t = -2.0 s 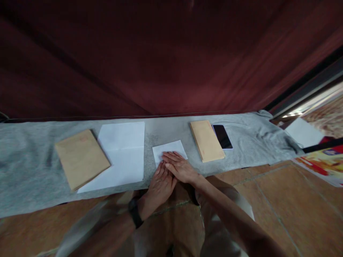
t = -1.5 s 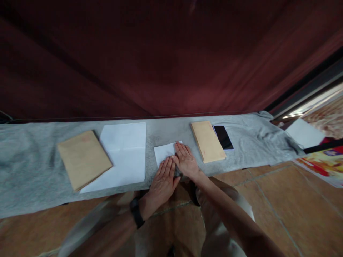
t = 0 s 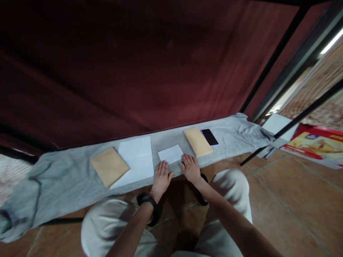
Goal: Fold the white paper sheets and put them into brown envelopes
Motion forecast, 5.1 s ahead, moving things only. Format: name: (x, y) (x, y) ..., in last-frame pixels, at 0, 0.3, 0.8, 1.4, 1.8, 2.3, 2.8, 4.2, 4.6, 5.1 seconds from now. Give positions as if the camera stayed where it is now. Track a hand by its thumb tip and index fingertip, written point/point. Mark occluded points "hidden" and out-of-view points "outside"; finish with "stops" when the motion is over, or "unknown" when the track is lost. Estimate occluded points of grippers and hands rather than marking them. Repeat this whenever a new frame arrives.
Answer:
brown envelope: (110, 166) (110, 166) (110, 166) (110, 166) (110, 166) (110, 166) (110, 166) (110, 166) (110, 167) (101, 167)
left hand: (172, 173)/(168, 163) (172, 173)/(167, 164) (169, 171)/(167, 162) (169, 161)/(166, 153) (168, 161)/(166, 154) (173, 162)/(172, 155) (172, 164)/(170, 155) (167, 174)/(165, 164) (109, 170)/(95, 175) (99, 173)/(93, 178)
right hand: (181, 164)/(182, 156) (181, 164)/(182, 156) (176, 162)/(174, 155) (179, 158)/(178, 152) (181, 152)/(181, 152) (184, 154)/(184, 154) (172, 160)/(171, 154) (171, 163)/(169, 157) stops

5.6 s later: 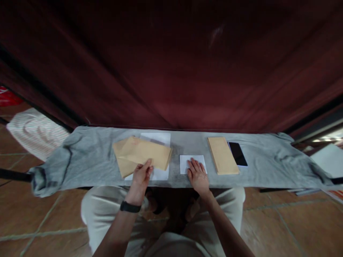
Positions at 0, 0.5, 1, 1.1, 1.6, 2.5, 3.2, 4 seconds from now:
left hand: (151, 161)/(145, 166) (151, 164)/(145, 166) (164, 177)/(164, 174) (165, 178)/(165, 171) (166, 179)/(164, 170) (193, 175)/(191, 163) (191, 173)/(193, 162) (192, 171)/(192, 161)
right hand: (189, 170)/(188, 162) (189, 170)/(188, 161) (189, 171)/(188, 161) (189, 171)/(188, 162) (190, 170)/(188, 161) (202, 171)/(202, 162) (194, 169)/(191, 161) (200, 166)/(199, 158)

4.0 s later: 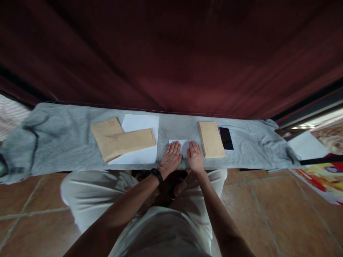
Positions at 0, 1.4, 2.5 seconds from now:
left hand: (179, 156)/(180, 145) (173, 164)/(170, 152) (143, 154)/(139, 131)

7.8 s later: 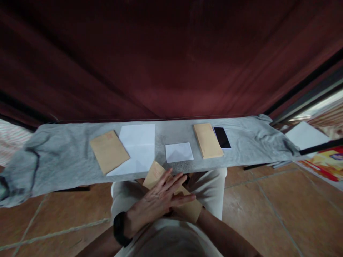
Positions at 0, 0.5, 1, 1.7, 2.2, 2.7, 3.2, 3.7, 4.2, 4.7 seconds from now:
brown envelope: (171, 191) (158, 183) (148, 165) (142, 156) (141, 159) (140, 158) stops
left hand: (178, 207)/(193, 199) (167, 198)/(177, 182) (155, 176)/(158, 153) (149, 164)/(154, 142) (151, 167)/(155, 146) (152, 168)/(155, 148) (181, 181)/(184, 165) (184, 175)/(182, 161) (184, 176)/(181, 162) (179, 166)/(182, 159)

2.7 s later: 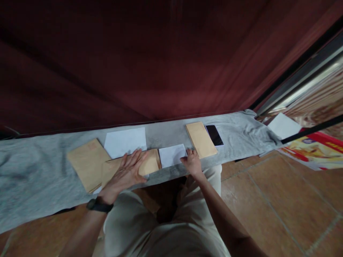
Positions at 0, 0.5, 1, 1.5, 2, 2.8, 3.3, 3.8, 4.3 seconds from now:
folded white paper: (173, 156) (176, 154) (178, 155) (178, 155) (177, 154) (185, 158) (183, 162) (184, 156) (186, 162)
left hand: (146, 177)/(147, 154) (179, 185)/(180, 168) (181, 178)/(178, 164) (181, 179)/(177, 165) (175, 169)/(177, 162) (173, 153)/(173, 152) (172, 159)/(172, 159) (167, 164)/(175, 164) (162, 175)/(164, 155)
right hand: (183, 159)/(186, 151) (188, 156)/(189, 157) (177, 160)/(173, 155) (170, 153)/(166, 147) (181, 166)/(179, 158) (194, 151)/(192, 150) (191, 156)/(190, 155) (202, 154)/(197, 150) (195, 161)/(193, 158)

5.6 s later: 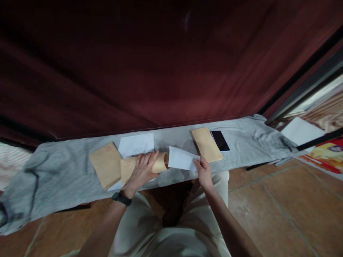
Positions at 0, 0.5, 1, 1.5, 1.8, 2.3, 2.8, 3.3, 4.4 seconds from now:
folded white paper: (184, 159) (181, 166) (180, 165) (175, 166) (171, 168) (172, 169) (176, 168) (177, 168) hidden
brown envelope: (144, 166) (143, 168) (145, 169) (150, 166) (152, 161) (156, 162) (158, 162) (160, 162) (174, 150)
left hand: (157, 173)/(158, 152) (159, 173)/(158, 154) (161, 174)/(160, 155) (164, 176)/(163, 156) (165, 173)/(162, 154) (167, 173)/(167, 154) (169, 172)/(172, 154) (172, 172)/(175, 154) (182, 171)/(179, 167)
right hand: (195, 159)/(193, 159) (192, 164)/(187, 163) (189, 162)/(187, 167) (182, 166)/(180, 169) (175, 166)/(173, 168) (175, 167)/(171, 169) (180, 167)/(176, 167) (181, 167)/(180, 165) (183, 165)/(184, 166)

